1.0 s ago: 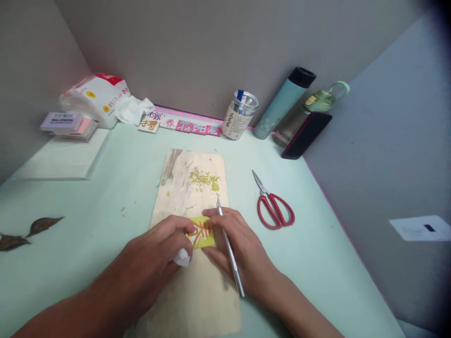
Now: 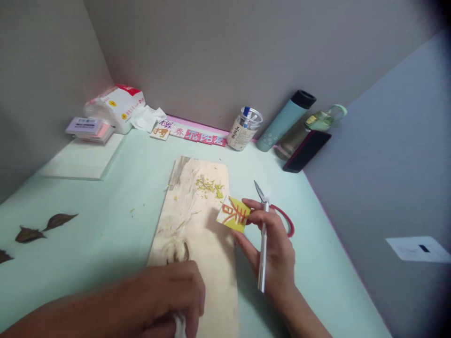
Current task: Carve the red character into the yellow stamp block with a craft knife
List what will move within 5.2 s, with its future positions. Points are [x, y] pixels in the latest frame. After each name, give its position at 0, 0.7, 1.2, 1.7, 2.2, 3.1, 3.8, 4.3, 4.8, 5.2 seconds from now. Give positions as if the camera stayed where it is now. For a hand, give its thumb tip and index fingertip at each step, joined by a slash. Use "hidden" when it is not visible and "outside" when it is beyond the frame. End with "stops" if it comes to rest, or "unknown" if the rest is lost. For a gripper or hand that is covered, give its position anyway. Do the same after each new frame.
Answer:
yellow stamp block with red character: [233, 214] [267, 212] [209, 246] [209, 241] [206, 235] [199, 231] [198, 235] stops
silver craft knife: [264, 244] [304, 254] [239, 265] [278, 266] [260, 264] [240, 280] [259, 285] [228, 291] [221, 291] [219, 292]
crumpled white tissue: [180, 325] [214, 291] [179, 230] [190, 235] [190, 233] [182, 234] [178, 244] stops
left hand: [177, 305]/[186, 328] [205, 260]/[227, 273] [173, 214]/[182, 230] [195, 251]/[203, 230] [196, 243]/[201, 224] [195, 245]/[197, 214] [195, 246]/[197, 219] [194, 245]/[197, 220] [190, 240]/[197, 219] [193, 239]/[197, 220]
right hand: [238, 228]/[247, 223] [269, 225]/[282, 225] [212, 258]/[217, 246] [237, 242]/[227, 247] [222, 246]/[224, 247] [215, 313]/[222, 239] [240, 275]/[234, 275] [229, 291]/[214, 288] [222, 292]/[209, 293] [217, 295]/[207, 292]

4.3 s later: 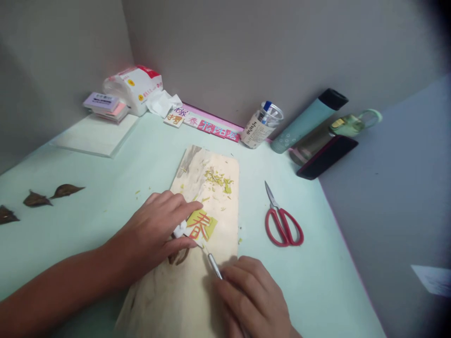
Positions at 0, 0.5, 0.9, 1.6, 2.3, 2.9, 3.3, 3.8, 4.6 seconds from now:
yellow stamp block with red character: [201, 226] [201, 225] [200, 226] [200, 226] [201, 226] [202, 231] [201, 238] stops
silver craft knife: [227, 289] [219, 288] [216, 288] [217, 288] [218, 287] [281, 278] [255, 244] [250, 249] [244, 259]
left hand: [195, 236]/[202, 211] [191, 229]/[202, 209] [195, 229]/[202, 210] [198, 233]/[202, 211] [199, 235]/[202, 211] [192, 243]/[200, 219] [175, 244]/[192, 222] [182, 245]/[197, 220] [180, 243]/[198, 221]
right hand: [228, 289]/[212, 284] [220, 289]/[206, 288] [214, 291]/[203, 286] [215, 291]/[203, 283] [220, 289]/[208, 285] [240, 243]/[251, 258] [219, 234]/[215, 239] [213, 234]/[212, 242] [210, 237]/[206, 248]

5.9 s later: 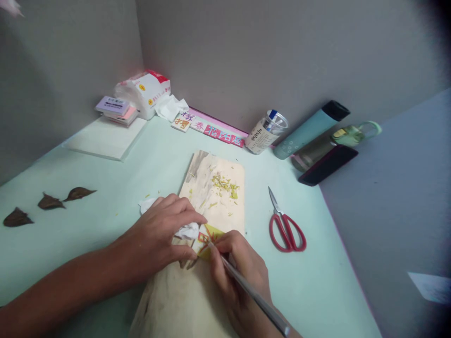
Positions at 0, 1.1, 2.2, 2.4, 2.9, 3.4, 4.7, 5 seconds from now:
silver craft knife: [247, 286] [255, 278] [255, 281] stops
left hand: [189, 246]/[206, 225] [193, 250]/[194, 233] [205, 245]/[187, 243] [203, 245]/[187, 243] [197, 240]/[188, 244] stops
right hand: [217, 247]/[214, 262] [222, 247]/[224, 265] [222, 250]/[226, 267] stops

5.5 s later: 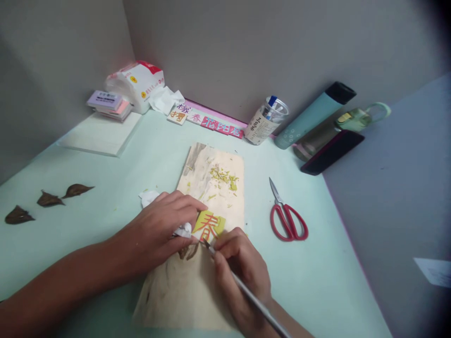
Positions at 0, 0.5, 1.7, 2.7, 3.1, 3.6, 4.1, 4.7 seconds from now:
silver craft knife: [246, 292] [219, 295] [252, 281] [258, 256] [258, 260] [255, 262] stops
crumpled white tissue: [183, 230] [185, 229] [185, 227] [185, 229] [187, 232] [188, 232] [188, 234] [189, 238]
left hand: [197, 232]/[189, 235] [199, 234]/[194, 230] [195, 231]/[197, 223] [194, 234]/[200, 227] [193, 235]/[197, 237] [195, 233]/[203, 234] [192, 230]/[203, 239] [190, 228]/[197, 244]
right hand: [219, 252]/[220, 268] [212, 267]/[200, 283] [220, 254]/[227, 270] [224, 244]/[231, 252] [222, 242]/[232, 251] [220, 248]/[231, 258] [219, 251]/[228, 263] [219, 253]/[228, 266]

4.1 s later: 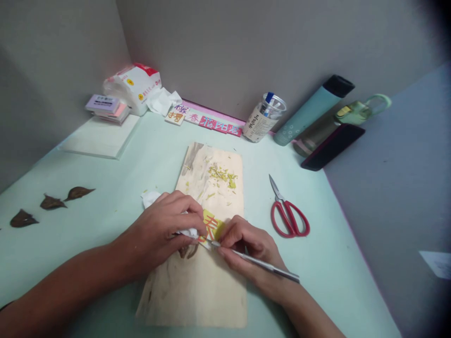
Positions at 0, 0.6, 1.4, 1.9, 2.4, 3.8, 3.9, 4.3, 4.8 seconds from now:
silver craft knife: [254, 260] [253, 260] [231, 254] [231, 251] [246, 256] [259, 285] [259, 285] [257, 284] [255, 286]
crumpled white tissue: [187, 233] [188, 236] [151, 205] [148, 210] [184, 231] [187, 231] stops
left hand: [192, 229]/[203, 237] [189, 226]/[196, 243] [189, 227]/[194, 241] [178, 242]/[186, 254] [194, 246]/[196, 217] [191, 236]/[202, 216] stops
right hand: [218, 248]/[228, 260] [218, 250]/[227, 263] [203, 249]/[209, 230] [209, 242]/[213, 231] [222, 232]/[226, 233] [224, 249]/[221, 257] [225, 250]/[222, 258] [224, 250]/[220, 259] [225, 252]/[219, 263]

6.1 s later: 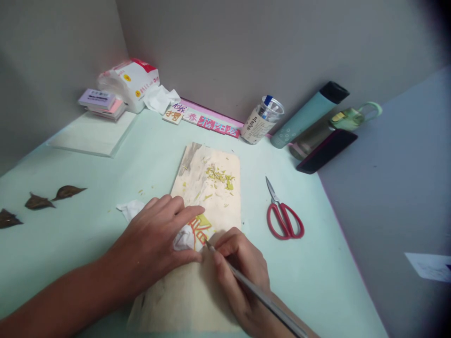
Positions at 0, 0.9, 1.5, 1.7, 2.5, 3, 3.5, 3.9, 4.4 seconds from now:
silver craft knife: [256, 292] [260, 290] [256, 293] [256, 293] [287, 281] [247, 268] [234, 277] [242, 293] [274, 262]
left hand: [194, 248]/[203, 215] [196, 249]/[201, 215] [196, 248]/[203, 215] [196, 248]/[202, 214] [193, 247]/[201, 215] [196, 250]/[202, 214] [196, 244]/[202, 214] [192, 244]/[201, 213] [188, 237]/[201, 204]
right hand: [220, 254]/[219, 269] [224, 250]/[221, 266] [220, 253]/[218, 269] [221, 254]/[219, 270] [246, 239]/[244, 248] [235, 229]/[226, 237] [229, 234]/[221, 252] [233, 246]/[230, 271] [245, 230]/[247, 238]

